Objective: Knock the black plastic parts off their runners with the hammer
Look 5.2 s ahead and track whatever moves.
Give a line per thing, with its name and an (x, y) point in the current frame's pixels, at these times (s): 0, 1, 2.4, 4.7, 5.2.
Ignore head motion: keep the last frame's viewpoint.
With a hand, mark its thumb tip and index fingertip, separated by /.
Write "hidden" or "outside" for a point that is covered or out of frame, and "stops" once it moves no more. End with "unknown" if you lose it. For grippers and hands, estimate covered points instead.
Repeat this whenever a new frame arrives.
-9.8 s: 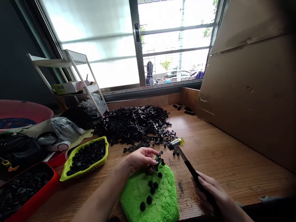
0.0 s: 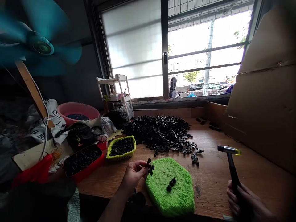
black plastic runner: (149, 168) (157, 174) (163, 180) (165, 180) (166, 180)
left hand: (149, 168)/(149, 167) (159, 176)/(157, 169) (168, 178)/(161, 173) (170, 181)/(165, 175) (172, 181)/(166, 175)

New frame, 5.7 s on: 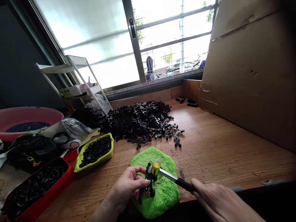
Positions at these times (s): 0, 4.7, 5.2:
bunch of round black plastic caps: (152, 191) (95, 153) hidden
left hand: (153, 183)/(148, 175) (101, 146)/(100, 147) (107, 140)/(109, 141)

